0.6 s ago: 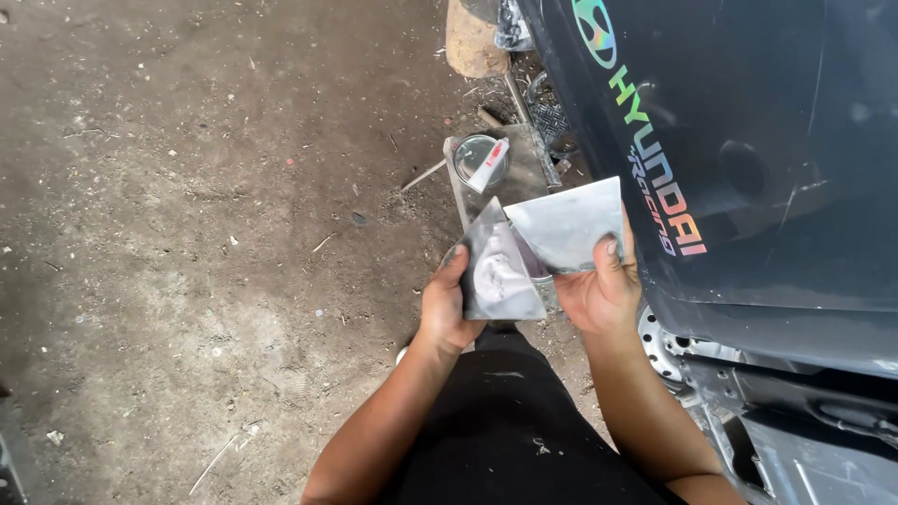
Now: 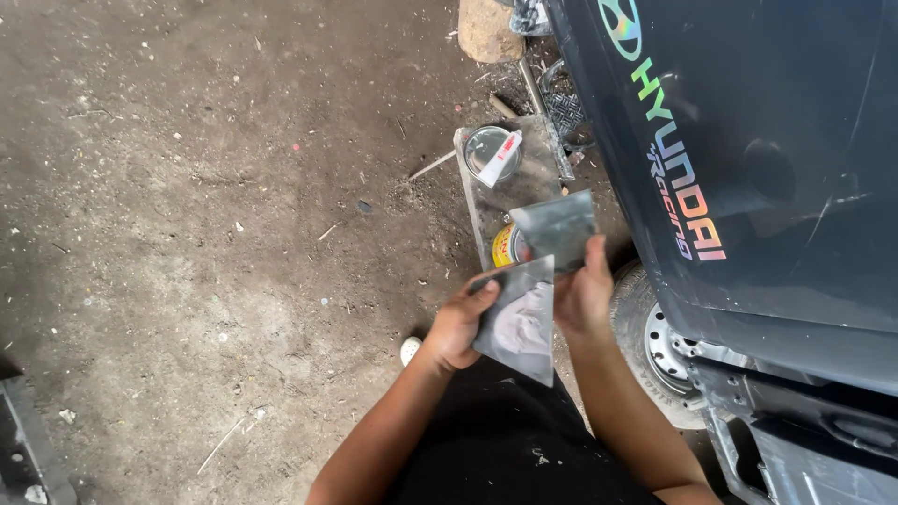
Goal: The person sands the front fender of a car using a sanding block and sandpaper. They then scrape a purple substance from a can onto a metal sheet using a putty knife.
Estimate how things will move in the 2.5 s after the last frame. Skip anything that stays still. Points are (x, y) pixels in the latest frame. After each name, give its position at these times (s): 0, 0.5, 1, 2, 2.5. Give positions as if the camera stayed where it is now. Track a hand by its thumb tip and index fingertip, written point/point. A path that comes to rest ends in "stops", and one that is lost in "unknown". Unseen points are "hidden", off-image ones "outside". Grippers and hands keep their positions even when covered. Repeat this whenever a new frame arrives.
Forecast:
metal sheet with purple putty: (519, 320) (492, 244) (468, 219) (474, 234) (469, 245)
flat metal putty scraper: (556, 230) (469, 180) (424, 177) (434, 197) (428, 212)
white and red hardener tube: (500, 159) (500, 159) (500, 159) (531, 138) (521, 128)
left hand: (490, 277)/(511, 265) (458, 227)/(471, 219) (433, 225)/(443, 212) (442, 239)/(449, 232) (437, 253)/(445, 247)
right hand: (605, 233)/(567, 213) (558, 188)/(538, 181) (510, 141)/(519, 144) (520, 124)/(525, 119) (513, 140)/(524, 124)

